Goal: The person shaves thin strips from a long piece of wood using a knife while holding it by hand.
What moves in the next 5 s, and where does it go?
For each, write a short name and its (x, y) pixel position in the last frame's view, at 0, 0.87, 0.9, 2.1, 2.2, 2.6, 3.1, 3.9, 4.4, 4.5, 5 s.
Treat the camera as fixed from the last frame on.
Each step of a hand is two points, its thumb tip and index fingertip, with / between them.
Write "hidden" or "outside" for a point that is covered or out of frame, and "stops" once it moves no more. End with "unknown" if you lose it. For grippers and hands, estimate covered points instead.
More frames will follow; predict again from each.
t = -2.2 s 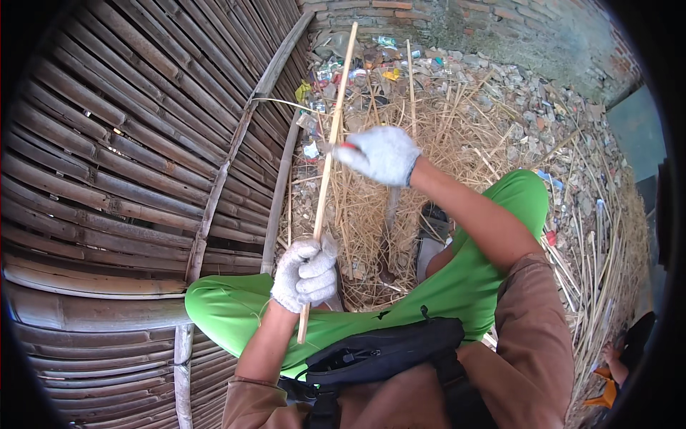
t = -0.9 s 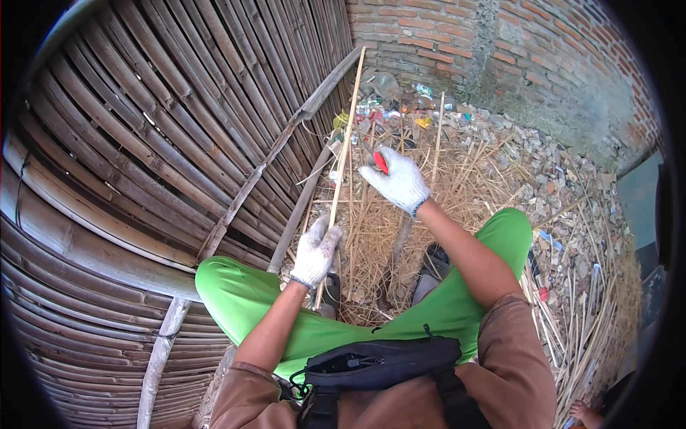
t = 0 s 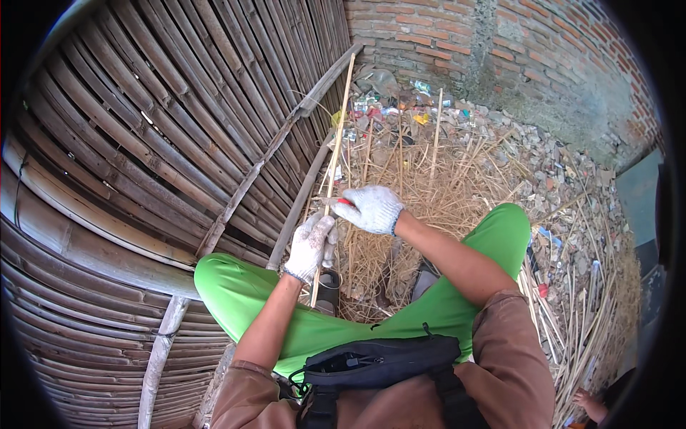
long bamboo strip: (332, 177) (352, 175) (350, 176) (353, 182) (352, 182) (343, 179) (341, 180) (348, 186) (350, 187) stops
red-handled knife: (344, 202) (377, 141) (373, 147) (383, 145) (382, 144) (348, 197) (356, 179) (362, 177) (376, 159) (387, 148) (374, 165)
left hand: (328, 219)/(336, 220) (337, 228)/(346, 228) (335, 228)/(345, 229) (337, 230)/(346, 234) (335, 230)/(346, 234) (321, 224)/(337, 226) (319, 222)/(338, 224) (324, 231)/(340, 237) (328, 234)/(342, 240) (330, 236)/(344, 241) (334, 237)/(346, 244)
right hand: (337, 205)/(351, 202) (367, 145)/(383, 156) (364, 153)/(379, 161) (370, 148)/(384, 154) (370, 147)/(385, 153) (339, 202)/(356, 202) (347, 185)/(366, 187) (354, 180)/(369, 182) (366, 164)/(379, 165) (374, 154)/(386, 157) (363, 171)/(380, 176)

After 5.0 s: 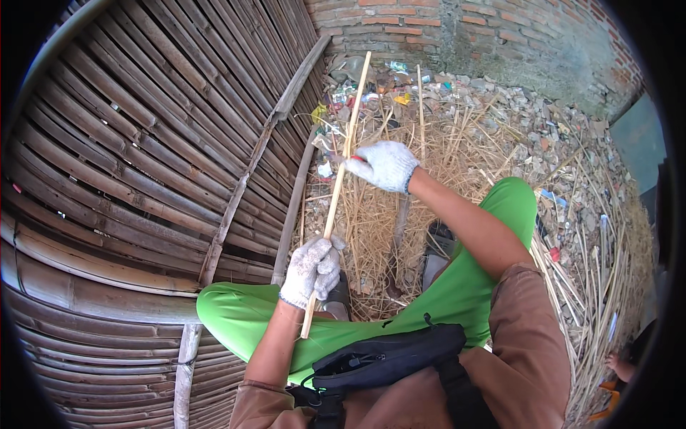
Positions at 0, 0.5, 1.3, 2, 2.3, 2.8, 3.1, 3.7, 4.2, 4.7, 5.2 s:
long bamboo strip: (337, 191) (339, 190) (332, 188) (332, 192) (330, 191) (330, 193) (329, 190) (332, 191) (328, 178) (337, 180) (342, 179)
red-handled knife: (357, 159) (356, 165) (349, 188) (357, 160) (346, 189) (359, 150) (341, 209) (359, 150) (349, 187) (357, 148) (362, 146)
left hand: (327, 242)/(341, 247) (331, 242)/(341, 248) (326, 240)/(340, 245) (322, 237)/(339, 244) (312, 236)/(331, 243) (312, 236)/(329, 240) (311, 236)/(329, 242) (316, 238)/(337, 243) (329, 235)/(339, 230) (333, 238)/(343, 236) (333, 239)/(346, 241)
right hand: (346, 167)/(366, 168) (347, 173)/(365, 174) (340, 194)/(363, 195) (349, 167)/(370, 170) (337, 193)/(359, 193) (346, 158)/(368, 161) (332, 214)/(356, 210) (349, 156)/(369, 158) (339, 193)/(357, 192) (343, 158)/(366, 161) (349, 155)/(371, 157)

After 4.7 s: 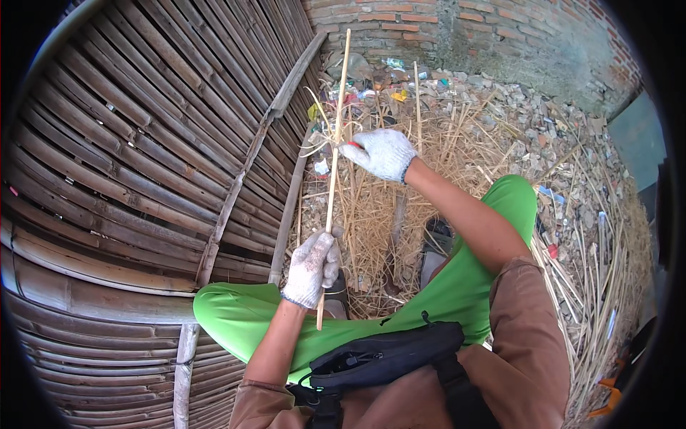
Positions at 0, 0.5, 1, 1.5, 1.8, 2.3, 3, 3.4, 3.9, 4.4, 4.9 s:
red-handled knife: (354, 145) (359, 143) (360, 148) (358, 157) (342, 209) (343, 199) (343, 204) (341, 204) (341, 200) (346, 167) (355, 158)
left hand: (330, 236)/(340, 233) (330, 237)/(343, 238) (323, 238)/(343, 243) (321, 239)/(343, 248) (318, 237)/(341, 245) (318, 239)/(342, 248) (318, 240)/(340, 250) (314, 239)/(333, 245) (311, 241)/(327, 246) (312, 244)/(324, 252) (317, 248)/(329, 256)
right hand: (340, 155)/(362, 158) (346, 152)/(367, 154) (341, 160)/(368, 164) (340, 170)/(369, 173) (331, 213)/(358, 211) (332, 200)/(360, 201) (333, 208)/(360, 208) (333, 206)/(360, 203) (336, 204)/(357, 199) (337, 178)/(355, 174) (348, 167)/(366, 165)

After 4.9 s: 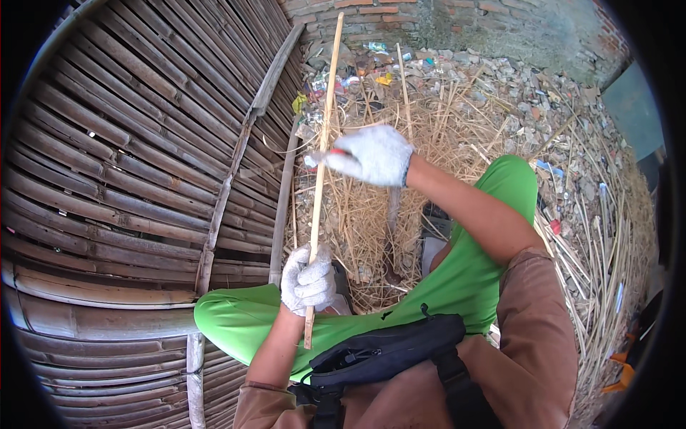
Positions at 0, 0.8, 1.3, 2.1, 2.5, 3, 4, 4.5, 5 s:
long bamboo strip: (319, 180) (313, 177) (309, 183) (314, 121) (314, 142) (273, 141) (318, 184) (309, 173) (352, 162)
red-handled knife: (337, 152) (328, 143) (330, 111) (331, 68) (367, 94) (368, 134) (346, 174) (352, 154) (360, 114)
left hand: (306, 249)/(318, 257) (305, 250)/(309, 266) (297, 240)/(307, 248) (321, 205)/(323, 197) (304, 194)/(305, 161) (267, 130)/(269, 118) (285, 152)/(285, 134) (302, 158)/(306, 149) (355, 170)/(348, 162)
right hand: (329, 162)/(349, 157) (319, 157)/(336, 154) (321, 122)/(337, 118) (307, 75)/(312, 90) (351, 83)/(348, 104) (346, 143)/(352, 160) (325, 195)/(320, 197) (330, 167)/(335, 167) (338, 124)/(346, 125)

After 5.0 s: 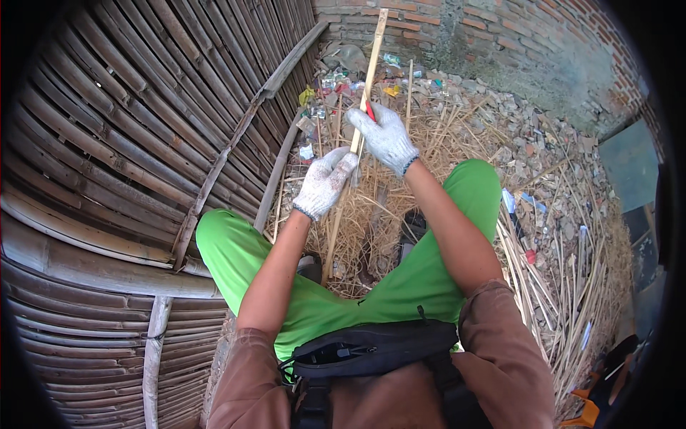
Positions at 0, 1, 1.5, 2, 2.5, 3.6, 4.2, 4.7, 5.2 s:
long bamboo strip: (353, 152) (323, 189) (314, 215) (314, 219) (315, 219) (321, 218) (318, 223) (326, 213) (319, 221)
red-handled knife: (370, 110) (364, 132) (342, 175) (343, 177) (342, 182) (376, 125) (343, 185) (381, 130) (345, 179)
left hand: (354, 160)/(348, 152) (345, 184)/(346, 171) (329, 193)/(334, 194) (327, 203)/(329, 202) (326, 200)/(329, 201) (327, 211)/(332, 215) (328, 209)/(332, 210) (332, 218)/(335, 216) (325, 211)/(334, 216)
right hand: (348, 114)/(354, 118) (346, 129)/(348, 144) (334, 181)/(350, 180) (335, 180)/(356, 180) (335, 186)/(354, 186) (362, 133)/(379, 137) (335, 192)/(353, 191) (368, 134)/(382, 139) (337, 186)/(354, 186)

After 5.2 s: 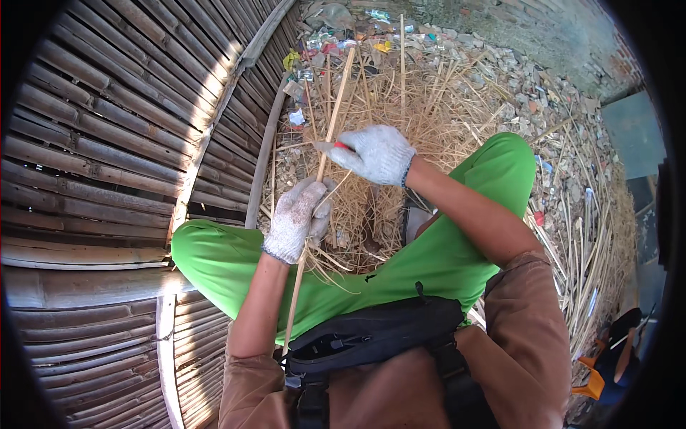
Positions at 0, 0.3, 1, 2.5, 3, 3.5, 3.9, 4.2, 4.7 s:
red-handled knife: (340, 146) (336, 152) (346, 148) (344, 153) (379, 83) (355, 135) (344, 157) (380, 93) (338, 169)
left hand: (320, 185)/(331, 188) (320, 183)/(331, 186) (327, 191)/(336, 194) (323, 193)/(327, 185) (328, 201)/(331, 194) (328, 193)/(330, 189) (324, 193)/(324, 190) (333, 205)/(332, 199) (324, 199)/(321, 187)
right hand: (331, 155)/(351, 153) (327, 157)/(350, 155) (335, 156)/(359, 156) (334, 164)/(355, 159) (366, 89)/(384, 93) (344, 141)/(363, 141) (334, 168)/(356, 164) (368, 98)/(386, 104) (328, 178)/(353, 176)

